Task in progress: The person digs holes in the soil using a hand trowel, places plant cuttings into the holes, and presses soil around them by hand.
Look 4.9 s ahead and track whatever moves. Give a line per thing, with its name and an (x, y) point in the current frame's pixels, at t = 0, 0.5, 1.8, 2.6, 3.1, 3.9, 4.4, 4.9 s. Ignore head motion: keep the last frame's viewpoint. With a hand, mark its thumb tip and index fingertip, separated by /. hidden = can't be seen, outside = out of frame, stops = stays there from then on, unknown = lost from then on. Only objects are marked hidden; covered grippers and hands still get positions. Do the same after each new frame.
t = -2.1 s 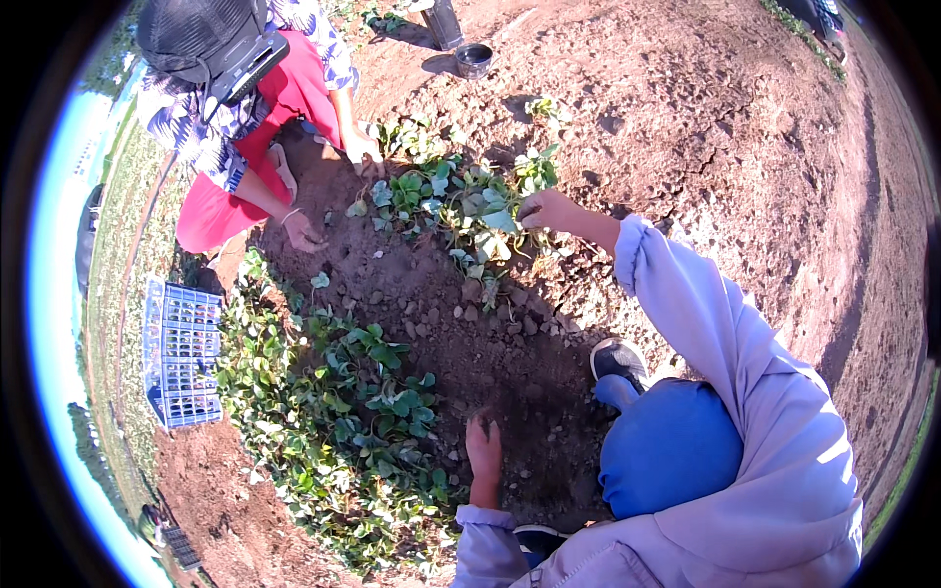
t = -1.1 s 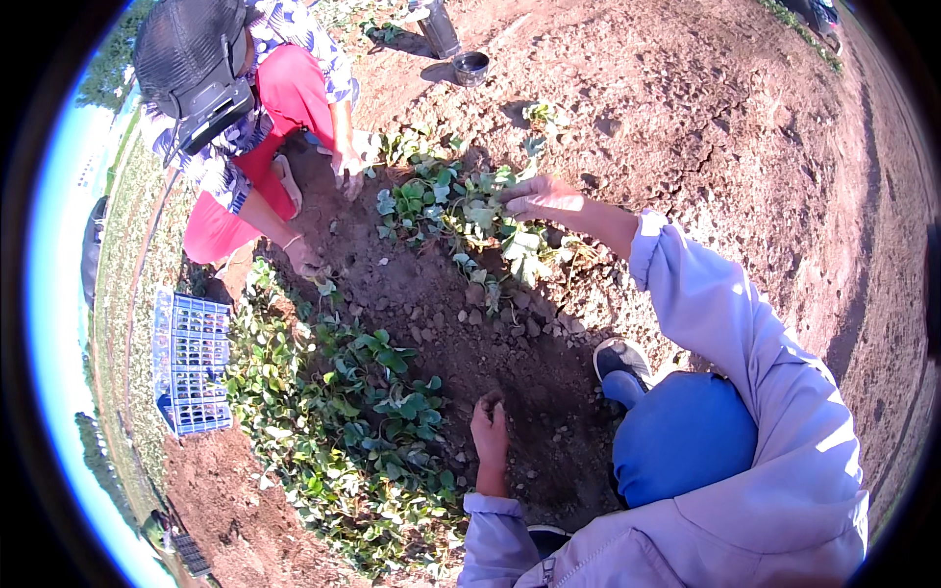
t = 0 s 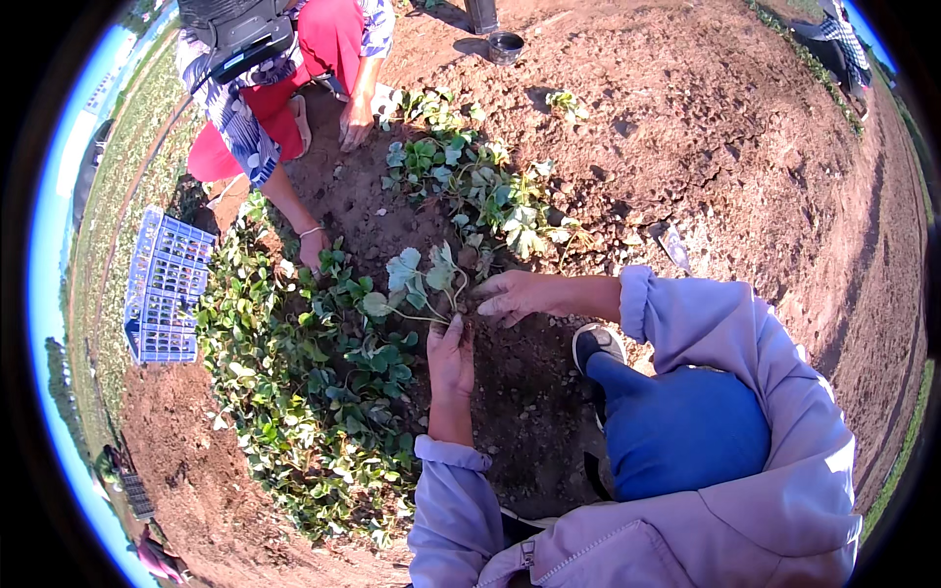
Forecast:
leafy seedling with pale green leaves: (423, 287) (411, 386) (358, 428) (405, 382) (404, 381) (414, 363) (428, 386) (417, 386)
left hand: (456, 315)/(452, 298) (456, 382)/(447, 365) (392, 414)/(389, 410) (435, 386)/(424, 389) (431, 389)/(418, 380) stops
right hand: (482, 300)/(475, 298) (478, 372)/(471, 363) (446, 402)/(426, 381) (458, 395)/(451, 387) (452, 382)/(444, 369) (448, 380)/(444, 377) (451, 386)/(452, 371) (446, 387)/(440, 378)

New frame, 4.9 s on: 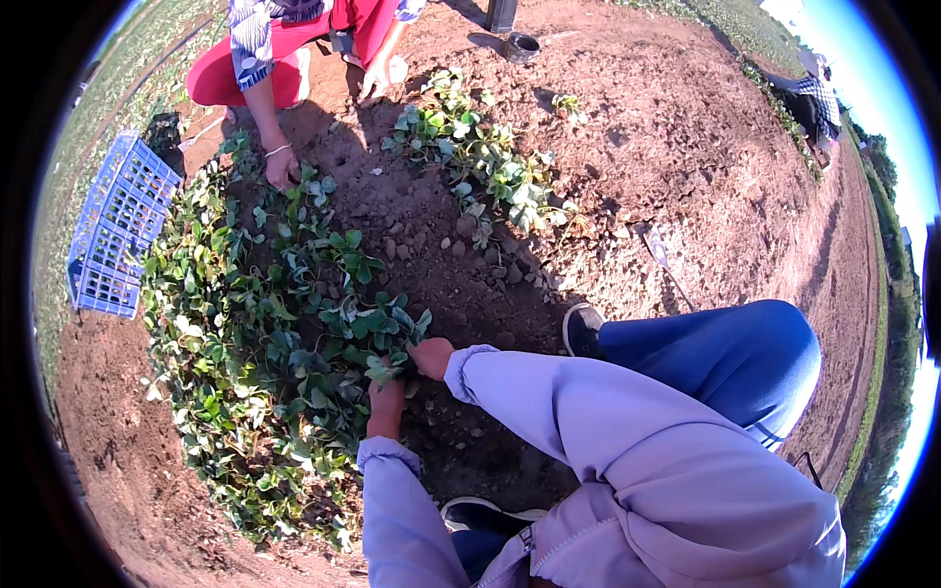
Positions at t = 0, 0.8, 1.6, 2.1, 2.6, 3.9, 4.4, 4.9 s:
seedling with large leaves and brown roots: hidden (518, 194) (550, 245) (370, 333) (345, 426) (320, 464) (335, 432) (365, 394)
left hand: (397, 374)/(391, 363) (377, 417)/(361, 401) (475, 296)/(463, 264) (429, 346)/(418, 338) (378, 415)/(364, 398) (346, 450)/(339, 444) (367, 429)/(353, 420) (400, 407)/(388, 400)
right hand: (419, 367)/(413, 357) (525, 197)/(520, 175) (557, 236)/(542, 234) (514, 276)/(492, 269) (400, 422)/(407, 401) (461, 431)/(449, 426) (432, 416)/(409, 387) (457, 426)/(441, 414)

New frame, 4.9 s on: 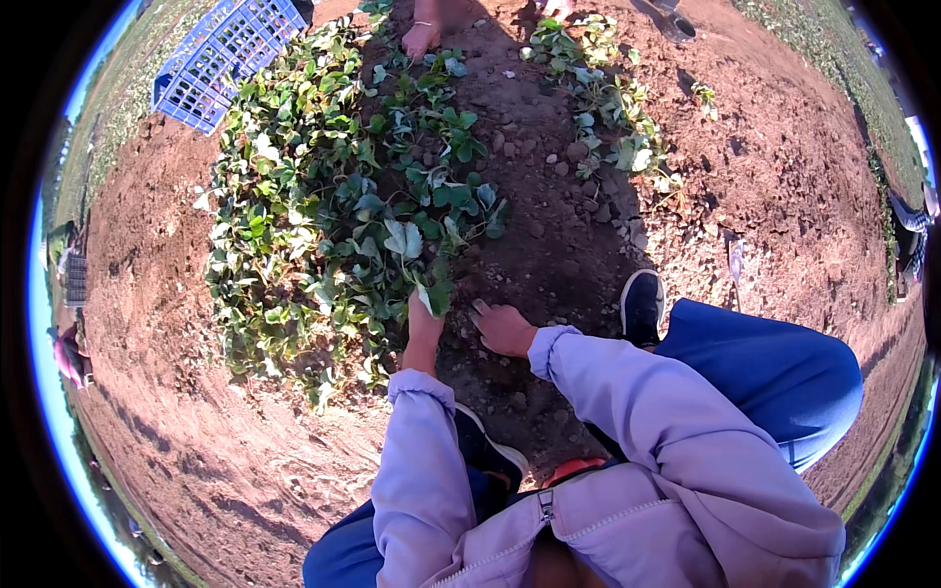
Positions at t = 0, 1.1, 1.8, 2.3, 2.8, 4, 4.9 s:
seedling with large leaves and brown roots: (415, 268) (432, 260) (419, 271) (427, 278) (406, 287) (363, 303) (388, 276)
hand trowel with blue and yellow handle: (737, 276) (737, 276) (737, 276) hidden hidden (617, 414) (515, 335)
left hand: (443, 293)/(433, 282) (442, 286)/(433, 280) (451, 299)/(440, 289) (461, 302)/(449, 295) (455, 300)/(442, 292) (410, 292)/(399, 284) (427, 292)/(410, 286)
right hand: (486, 335)/(477, 317) (628, 253)/(626, 240) (701, 319)/(715, 308) (703, 317)/(716, 308) (714, 313)/(725, 305) (647, 383)/(653, 365) (532, 331)/(537, 325)

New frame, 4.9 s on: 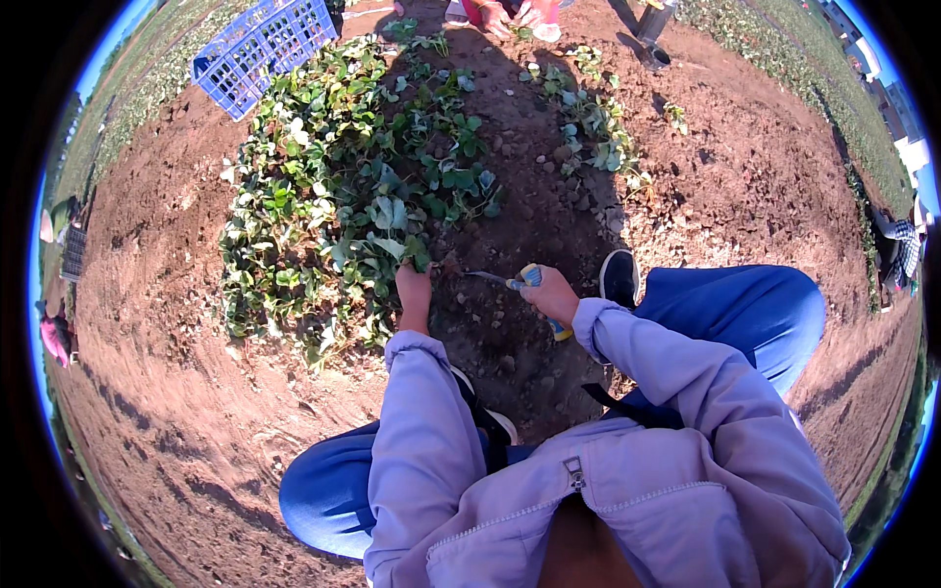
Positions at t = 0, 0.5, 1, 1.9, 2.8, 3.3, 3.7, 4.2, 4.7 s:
seedling with large leaves and brown roots: (400, 240) (447, 221) (447, 219) (454, 220) stops
hand trowel with blue and yellow handle: (507, 282) (531, 226) (539, 235) (557, 283) (648, 203) (648, 239) stops
green seedling with long thin stems: hidden hidden hidden hidden hidden hidden (617, 177) (619, 146) (484, 184)
left hand: (430, 263)/(415, 258) (455, 267)/(446, 256) (451, 261)/(445, 251) (453, 264)/(444, 253) (456, 271)/(436, 248) (443, 287)/(429, 274) (449, 291)/(442, 288) (503, 246)/(502, 238) (499, 211)/(498, 203)
right hand: (521, 286)/(525, 285) (540, 205)/(543, 208) (560, 214)/(559, 213) (581, 307)/(574, 282) (694, 210)/(682, 197) (683, 257)/(680, 244) (630, 188)/(639, 197) (643, 159)/(642, 168) (511, 213)/(519, 215)

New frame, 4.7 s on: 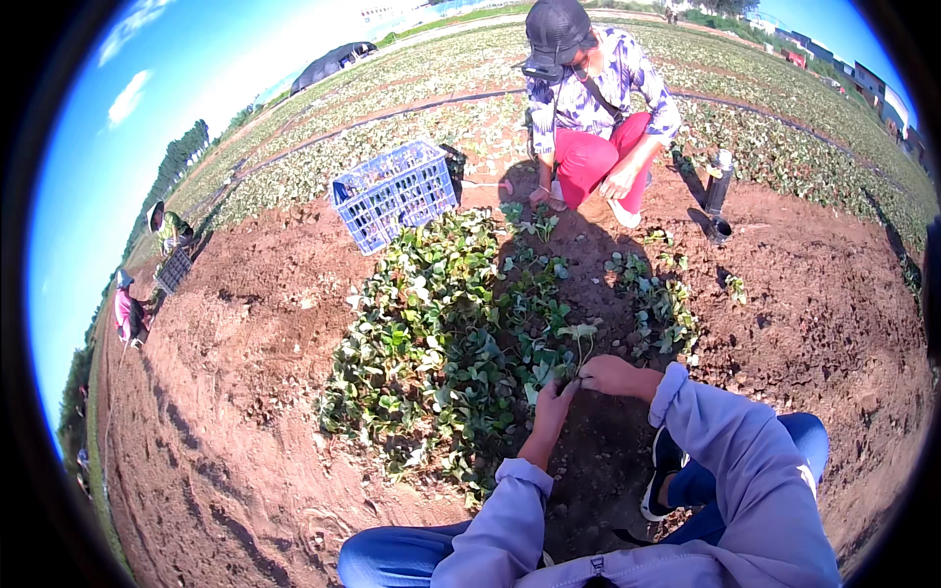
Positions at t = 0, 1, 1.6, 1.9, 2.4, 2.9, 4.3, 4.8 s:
green seedling with long thin stems: (566, 360) (558, 380) (487, 367) (507, 374) (481, 405) (493, 414) (518, 434) (519, 431)
left hand: (575, 383)/(575, 377) (559, 404)/(556, 399) (500, 390)/(499, 387) (513, 400)/(512, 394) (495, 421)/(495, 417) (513, 435)/(510, 430) (527, 463)/(523, 448) (523, 463)/(519, 443)
right hand: (583, 385)/(590, 387) (564, 405)/(569, 414) (547, 403)/(544, 395) (519, 404)/(516, 408) (526, 441)/(524, 437) (535, 467)/(533, 454) (549, 461)/(546, 447) (567, 434)/(562, 428)

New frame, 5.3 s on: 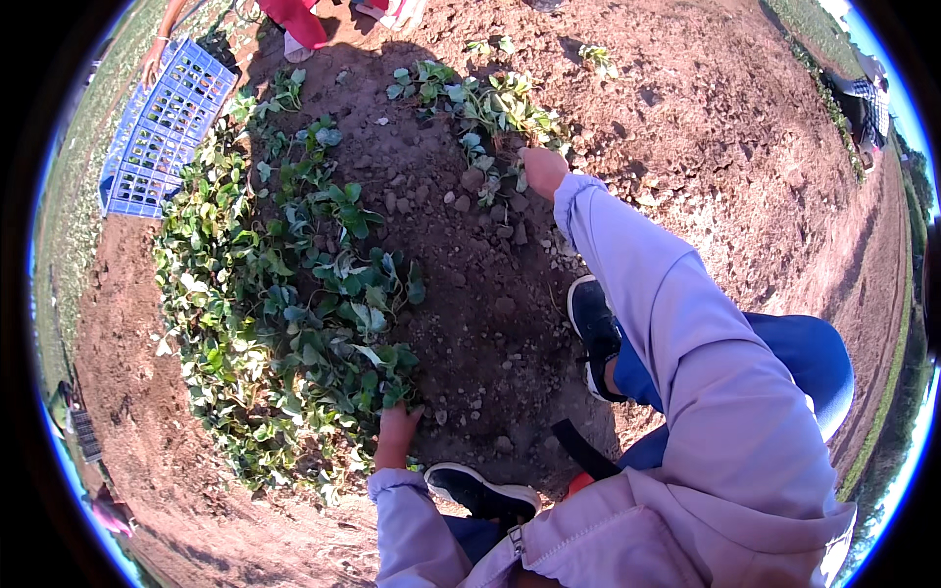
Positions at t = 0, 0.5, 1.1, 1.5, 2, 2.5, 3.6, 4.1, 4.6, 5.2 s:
small seedling with few leaves: (510, 159) (473, 209) (429, 377) (479, 406) (434, 420) (392, 417) (423, 408) (422, 405) hidden hidden
left hand: (424, 411)/(399, 387) (425, 410)/(413, 399) (446, 385)/(430, 375) (484, 398)/(479, 386) (427, 419)/(427, 409) (388, 419)/(388, 411) (435, 416)/(432, 411) (438, 415)/(434, 410) (436, 414)/(433, 409) (439, 414)/(426, 408)
right hand: (529, 167)/(523, 156) (491, 227)/(484, 210) (460, 398)/(441, 380) (495, 393)/(478, 367) (471, 406)/(460, 394) (472, 426)/(449, 412) (487, 432)/(466, 415) (468, 403)/(452, 388) (443, 402)/(442, 395) (468, 406)/(455, 391)

